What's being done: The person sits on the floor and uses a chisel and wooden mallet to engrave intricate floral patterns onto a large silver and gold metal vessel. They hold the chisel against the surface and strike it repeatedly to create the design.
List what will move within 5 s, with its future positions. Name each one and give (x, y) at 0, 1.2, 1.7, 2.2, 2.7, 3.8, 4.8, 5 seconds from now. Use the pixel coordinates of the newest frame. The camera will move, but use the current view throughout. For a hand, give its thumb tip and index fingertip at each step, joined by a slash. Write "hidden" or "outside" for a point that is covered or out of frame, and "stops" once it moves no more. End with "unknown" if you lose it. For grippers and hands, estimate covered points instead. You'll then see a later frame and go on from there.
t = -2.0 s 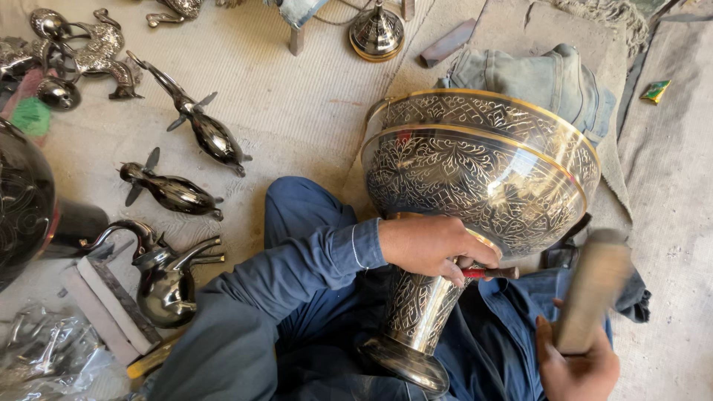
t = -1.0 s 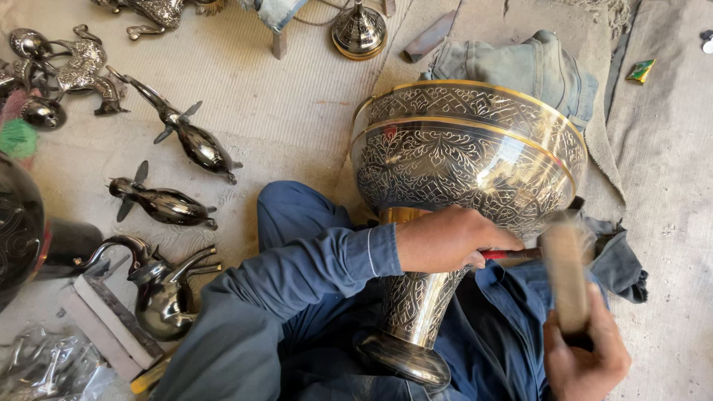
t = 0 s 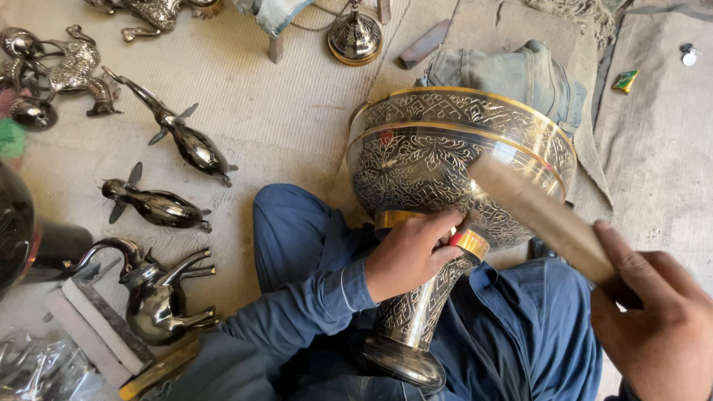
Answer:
wooden mallet stick: (548, 223) (507, 254) (599, 267) (556, 289) (565, 288) (536, 228) (555, 282) (581, 280)
small chisel with red grip: (460, 231) (435, 246) (494, 248) (502, 272) (506, 263) (444, 232) (494, 265) (490, 258)
left hand: (460, 253)/(459, 226) (454, 260)/(441, 247) (479, 270)/(487, 251) (475, 282)/(511, 267) (482, 278)/(528, 261) (452, 252)/(446, 225) (471, 282)/(500, 262) (475, 277)/(490, 253)
right hand: (600, 283)/(600, 229) (587, 294)/(548, 254) (584, 320)/(622, 285) (531, 331)/(574, 302) (539, 320)/(577, 303) (573, 287)/(577, 235) (551, 326)/(582, 291) (549, 323)/(583, 298)

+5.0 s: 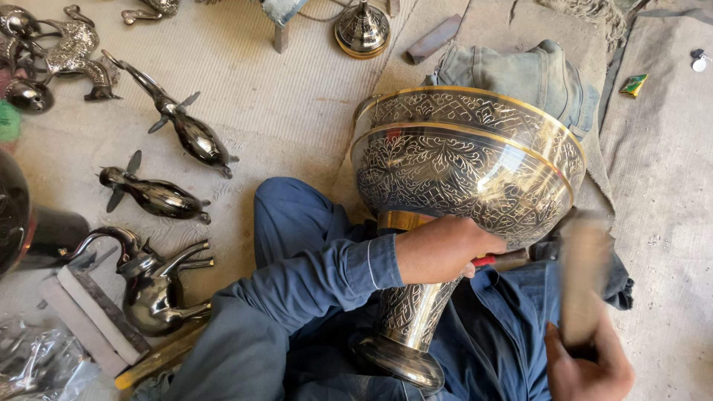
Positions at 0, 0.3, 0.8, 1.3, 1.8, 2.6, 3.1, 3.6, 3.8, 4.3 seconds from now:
wooden mallet stick: (582, 284) (549, 270) (556, 264) (582, 257) (539, 201) (484, 237) (557, 233) (586, 274) (572, 272) (561, 252)
small chisel with red grip: (492, 260) (492, 258) (490, 251) (483, 244) (452, 231) (426, 248) (473, 241) (493, 258) (487, 251) (483, 245)
left hand: (477, 278)/(492, 255) (478, 278)/(491, 252) (476, 271)/(507, 238) (471, 264)/(496, 233) (454, 253)/(451, 226) (441, 262)/(426, 250) (470, 259)/(483, 222) (477, 266)/(492, 255) (473, 270)/(491, 247) (474, 262)/(493, 232)
right hand: (547, 325)/(583, 302) (547, 323)/(577, 286) (560, 310)/(589, 274) (562, 299)/(601, 264) (593, 253)/(583, 203) (581, 265)/(531, 218) (606, 289)/(611, 239) (568, 316)/(600, 285) (565, 316)/(600, 287) (578, 307)/(606, 265)

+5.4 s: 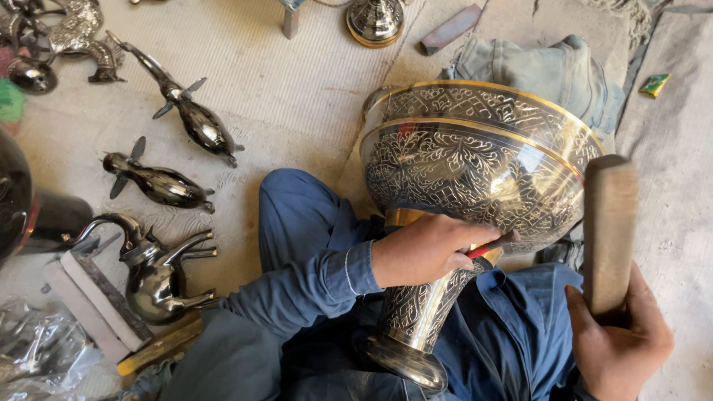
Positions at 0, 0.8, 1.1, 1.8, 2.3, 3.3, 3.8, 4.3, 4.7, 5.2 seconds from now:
wooden mallet stick: (608, 239) (540, 237) (515, 216) (483, 207) (500, 210) (603, 280) (550, 275) (620, 275) (611, 278) (572, 257)
small chisel with red grip: (486, 247) (466, 238) (452, 234) (419, 242) (427, 242) (491, 267) (489, 251) (492, 256) (492, 257) (446, 234)
left hand: (475, 272)/(504, 231) (462, 261)/(472, 223) (456, 259)/(453, 223) (437, 257)/(417, 241) (442, 259)/(427, 244) (470, 287)/(494, 262) (478, 272)/(498, 244) (475, 277)/(502, 246) (478, 277)/(504, 247) (449, 260)/(452, 225)
right hand: (575, 289)/(620, 256) (579, 293)/(590, 239) (587, 247)/(568, 199) (561, 226)/(511, 179) (584, 236)/(544, 179) (570, 324)/(613, 297) (526, 316)/(564, 291) (569, 317)/(622, 294) (566, 315)/(608, 292) (562, 307)/(598, 274)

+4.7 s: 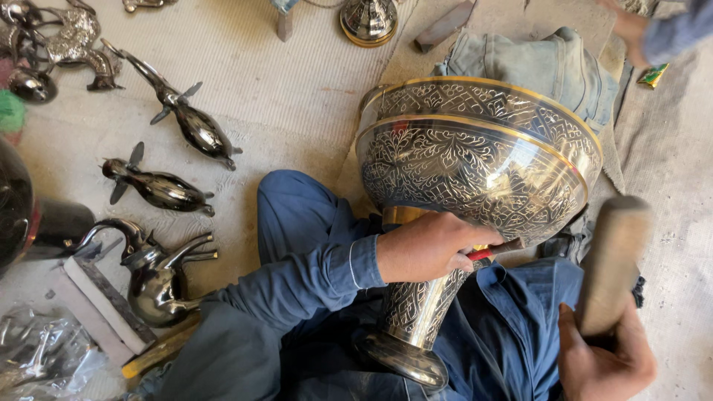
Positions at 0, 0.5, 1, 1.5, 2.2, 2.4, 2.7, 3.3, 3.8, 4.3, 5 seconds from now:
wooden mallet stick: (610, 270) (571, 250) (520, 214) (574, 239) (591, 279) (551, 276) (544, 275) (584, 279) (594, 259) (556, 257) (522, 228)
small chisel with red grip: (490, 252) (443, 230) (442, 233) (472, 246) (476, 254) (476, 254) (483, 267) (482, 266) (474, 243) (473, 247) (456, 235)
left hand: (476, 272)/(502, 241) (447, 256)/(449, 221) (448, 256)/(445, 220) (459, 270)/(481, 232) (460, 277)/(490, 240) (461, 276)/(490, 239) (465, 289)/(495, 259) (462, 286)/(494, 257) (461, 269)/(485, 230) (462, 270)/(484, 236) (452, 259)/(458, 228)
right hand: (566, 308)/(608, 284) (562, 301)/(597, 266) (592, 262)/(576, 206) (590, 302)/(606, 254) (557, 314)/(598, 289) (556, 311)/(588, 284) (558, 323)/(584, 286) (547, 313)/(584, 294) (554, 294)/(599, 270) (566, 296)/(589, 266) (578, 277)/(565, 229)

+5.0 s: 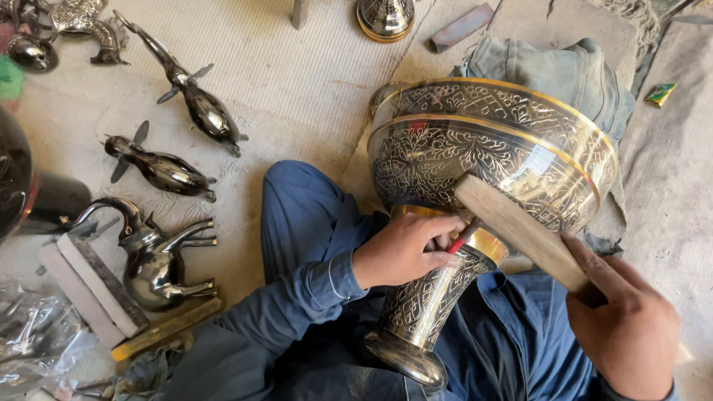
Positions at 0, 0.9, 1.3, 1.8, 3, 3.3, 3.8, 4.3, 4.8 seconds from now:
wooden mallet stick: (527, 236) (498, 220) (572, 230) (564, 271) (549, 235) (548, 266) (601, 295) (558, 309) (552, 322)
small chisel with red grip: (461, 238) (429, 239) (471, 242) (489, 263) (463, 218) (501, 257) (505, 261) (508, 279) (500, 290)
left hand: (456, 262)/(464, 232) (441, 263)/(432, 246) (461, 266)/(480, 222) (471, 283)/(506, 252) (467, 245)/(468, 215) (480, 279)/(520, 248) (479, 279)/(525, 253) (474, 288)/(523, 277) (467, 288)/(515, 292)
right hand: (578, 288)/(570, 240) (556, 242)/(518, 197) (534, 275)/(562, 261) (549, 298)/(575, 296) (528, 276)/(557, 264) (507, 303)/(529, 295) (534, 312)/(556, 311) (518, 328)/(535, 334) (520, 330)/(537, 339)

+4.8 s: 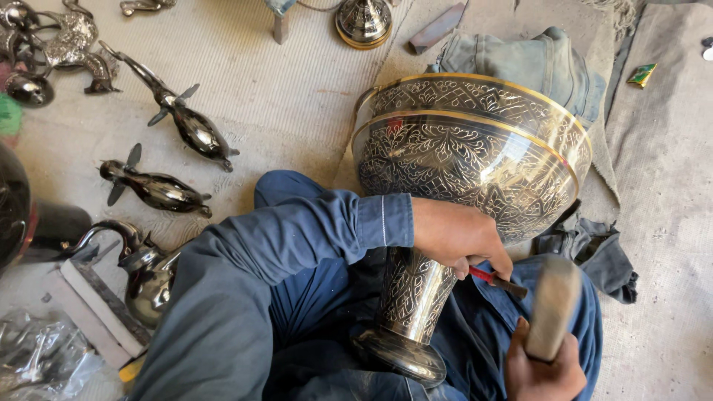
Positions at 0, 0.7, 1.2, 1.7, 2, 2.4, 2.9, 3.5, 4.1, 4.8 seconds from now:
wooden mallet stick: (553, 309) (534, 323) (567, 320) (548, 267) (544, 203) (476, 200) (463, 202) (530, 215) (592, 284) (593, 311)
small chisel with red grip: (494, 280) (493, 281) (492, 277) (487, 246) (453, 221) (423, 221) (413, 227) (462, 225) (497, 252) (502, 269)
left hand: (461, 281)/(509, 281) (459, 277)/(501, 281) (459, 278)/(509, 280) (464, 265)/(499, 240) (452, 242)/(459, 206) (438, 240)/(424, 227) (435, 240)/(417, 231) (458, 244)/(462, 221) (476, 271)/(524, 242) (468, 278)/(512, 268)
right hand: (522, 320)/(540, 328) (512, 320)/(529, 326) (519, 314)/(533, 325) (544, 301)/(567, 294) (571, 252)/(587, 229) (561, 222)/(552, 203) (539, 214)/(524, 181) (591, 264)/(592, 219) (533, 310)/(556, 303) (526, 317)/(542, 322)

